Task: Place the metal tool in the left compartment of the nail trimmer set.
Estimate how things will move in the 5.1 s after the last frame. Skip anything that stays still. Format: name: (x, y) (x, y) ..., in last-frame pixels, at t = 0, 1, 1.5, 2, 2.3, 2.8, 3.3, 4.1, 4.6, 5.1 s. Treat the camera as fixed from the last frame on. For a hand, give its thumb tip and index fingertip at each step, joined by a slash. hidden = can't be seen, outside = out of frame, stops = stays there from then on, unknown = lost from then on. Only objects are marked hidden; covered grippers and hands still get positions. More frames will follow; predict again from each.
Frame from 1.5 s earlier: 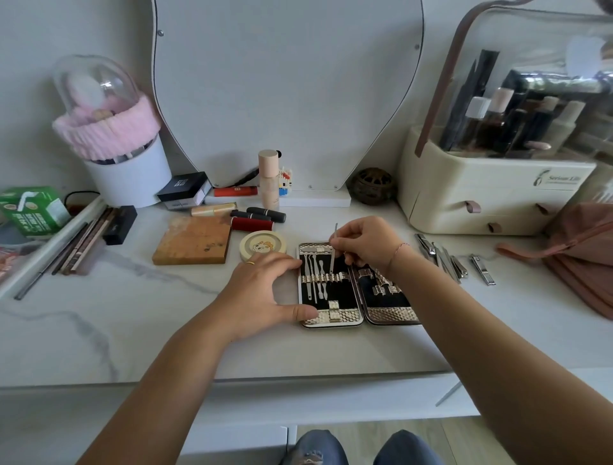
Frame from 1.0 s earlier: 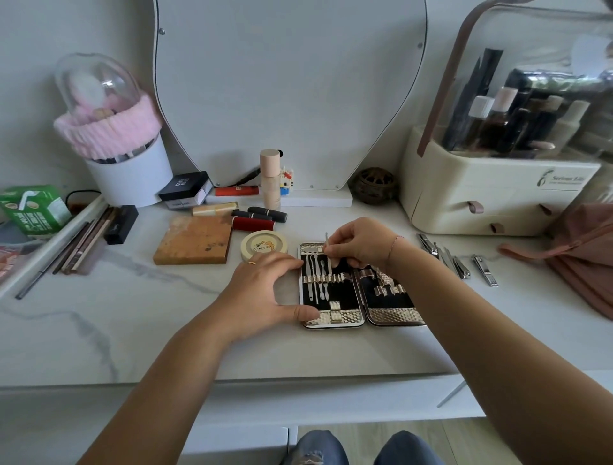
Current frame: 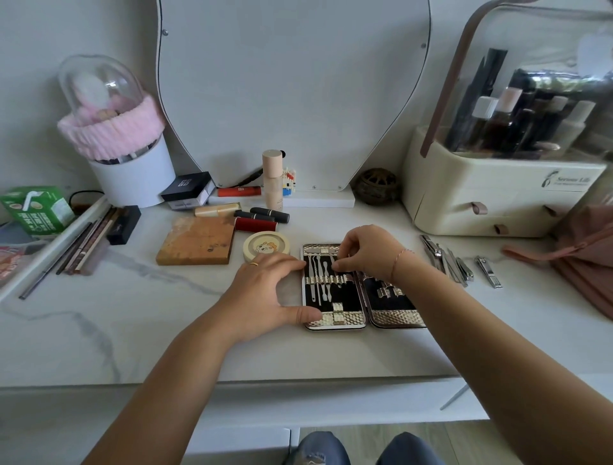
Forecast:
thin metal pick: (335, 268) (341, 288) stops
flat metal nail file: hidden (414, 259) (414, 259) (413, 255) (405, 238) (383, 237) (377, 267) (342, 272) (355, 234) (346, 260)
right hand: (329, 264)/(340, 260) (340, 276)/(331, 264) (432, 268)/(437, 264) (429, 266)/(434, 273) (418, 250)/(426, 258) (387, 234)/(389, 228) (394, 269)/(378, 265) (333, 266)/(334, 269) (352, 232)/(352, 235) (345, 257)/(350, 259)

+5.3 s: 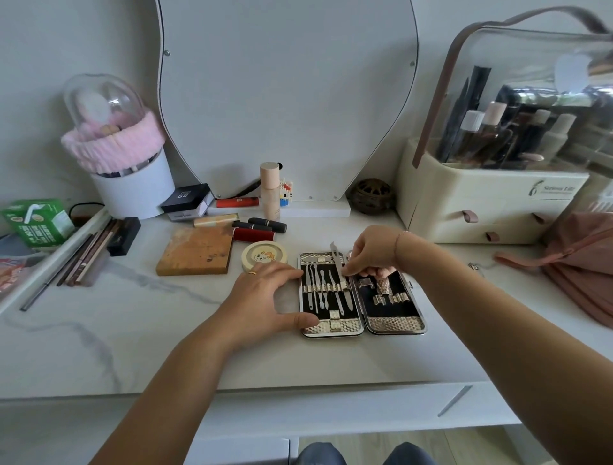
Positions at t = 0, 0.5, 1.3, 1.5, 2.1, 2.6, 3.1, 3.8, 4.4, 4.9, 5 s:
flat metal nail file: (342, 276) (341, 279) (343, 285) (342, 283) (342, 282) (341, 284) (343, 291) (348, 294) stops
metal cuticle nipper: (420, 280) (420, 280) (420, 280) (420, 280) (420, 280) (420, 280) (420, 280) (420, 280) (424, 271) (401, 261) (389, 256)
left hand: (322, 320)/(309, 263) (319, 319)/(307, 264) (319, 318)/(305, 265) (321, 317)/(306, 265) (319, 317)/(307, 263) (320, 318)/(308, 264) (322, 317)/(309, 263) (317, 316)/(305, 266) (316, 311)/(305, 267) stops
right hand: (341, 274)/(355, 272) (336, 237)/(325, 240) (338, 242)/(336, 243) (336, 241)/(336, 243) (334, 244)/(344, 249) (333, 247)/(334, 252) (332, 257)/(332, 255) (431, 263)/(435, 262) (419, 264)/(420, 271) (394, 250)/(397, 256) (384, 253)/(388, 258)

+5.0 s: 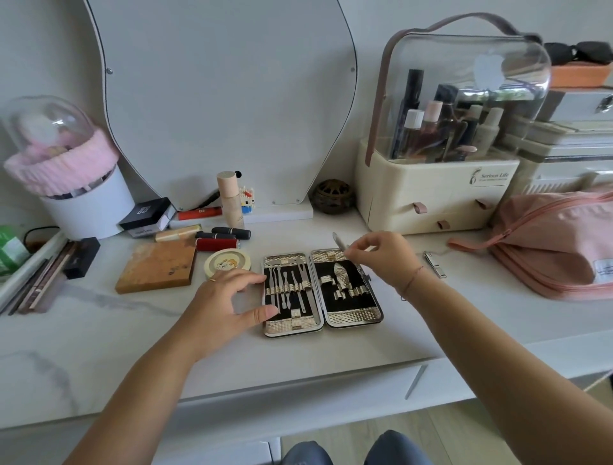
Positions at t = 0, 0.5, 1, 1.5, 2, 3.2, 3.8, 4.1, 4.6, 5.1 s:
metal cuticle nipper: (349, 251) (375, 274) (379, 277) stops
slim metal cuticle pusher: hidden hidden hidden (410, 264) (390, 242) (290, 257) (288, 269) (286, 272) (289, 279) (291, 286)
right hand: (343, 249)/(348, 254) (370, 260)/(374, 266) (393, 257)/(405, 262) (406, 254)/(409, 271) (391, 244)/(390, 240) (289, 254)/(291, 252) (285, 266)/(294, 267) (281, 262)/(289, 260) (282, 256)/(295, 262) (283, 261)/(294, 266)

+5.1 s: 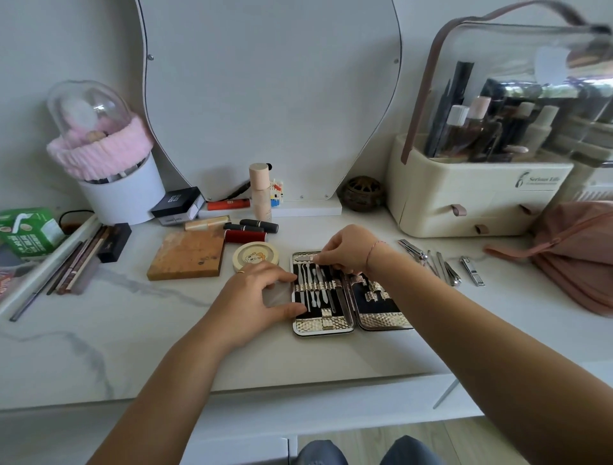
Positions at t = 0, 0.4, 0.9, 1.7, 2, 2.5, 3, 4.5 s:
large silver nail clipper: (452, 273) (452, 273) (456, 273) (340, 324) (335, 324) (339, 325) (336, 324) (314, 324)
left hand: (307, 306)/(300, 272) (304, 308)/(301, 273) (304, 309)/(302, 274) (328, 334)/(322, 303) (326, 339)/(321, 309) (325, 338)/(320, 310) (325, 338)/(320, 310) (321, 336)/(315, 320)
right hand: (312, 258)/(323, 263) (446, 255)/(454, 259) (457, 272)/(464, 277) (352, 322)/(359, 317) (346, 321)/(352, 317) (352, 322)/(358, 316) (348, 321)/(354, 314) (338, 320)/(336, 318)

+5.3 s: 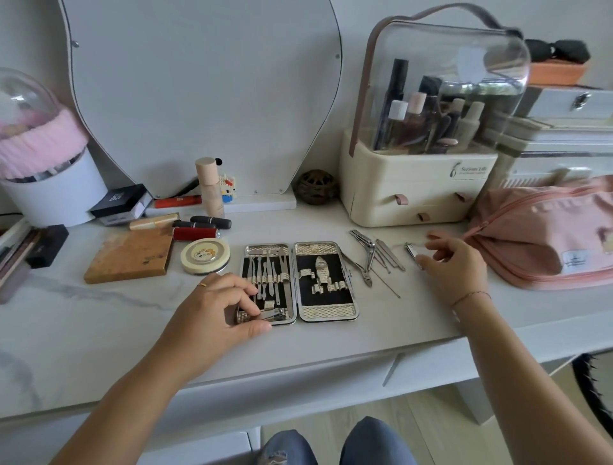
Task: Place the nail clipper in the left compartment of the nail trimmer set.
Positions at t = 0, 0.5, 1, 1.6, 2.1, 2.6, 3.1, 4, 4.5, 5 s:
small silver nail clipper: (414, 253) (415, 254) (254, 276) (246, 289) (248, 302) (252, 305) (255, 304) (262, 304) (264, 307) (275, 304)
left hand: (274, 331)/(258, 319) (278, 326)/(267, 309) (273, 284)/(277, 255) (248, 286)/(249, 283) (254, 288)/(252, 285) (262, 294)/(262, 288) (262, 309)/(267, 288) (244, 313)/(249, 301) (245, 305)/(249, 284) (266, 297)/(246, 251)
right hand: (418, 255)/(426, 246) (417, 253)/(418, 257) (262, 275)/(262, 279) (273, 290)/(273, 284) (283, 288)/(280, 288) (284, 288)/(279, 289) (284, 295)/(277, 291) (286, 296)/(279, 294) (290, 297)/(285, 297) (373, 236)/(380, 234)

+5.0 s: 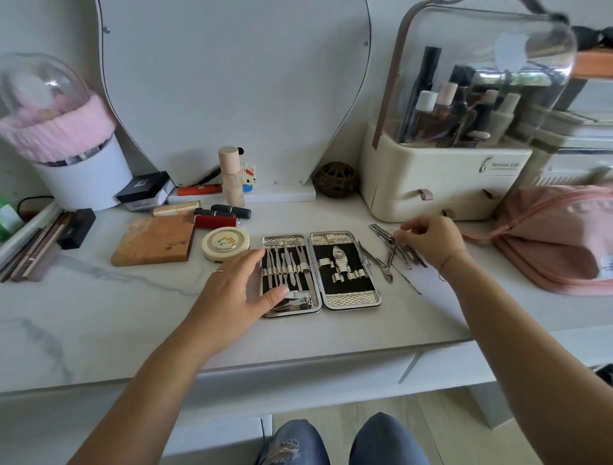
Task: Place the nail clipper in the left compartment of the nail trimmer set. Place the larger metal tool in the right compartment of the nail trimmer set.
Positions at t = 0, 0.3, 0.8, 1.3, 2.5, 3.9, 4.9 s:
metal cuticle nipper: (382, 266) (382, 266) (382, 266) (382, 266) (382, 266) (368, 245) (356, 238)
slanted silver nail clipper: (383, 234) (379, 232) (370, 217) (343, 233) (329, 235) stops
left hand: (286, 288)/(266, 241) (286, 288)/(267, 242) (289, 289)/(270, 245) (290, 290)/(269, 248) (288, 290)/(271, 250) (286, 272)/(275, 236) (353, 252)/(334, 249)
right hand: (395, 232)/(401, 230) (383, 230)/(388, 232) (374, 216)/(378, 217) (349, 226)/(353, 227) (341, 235)/(337, 228) (361, 227)/(366, 239) (363, 225)/(366, 232)

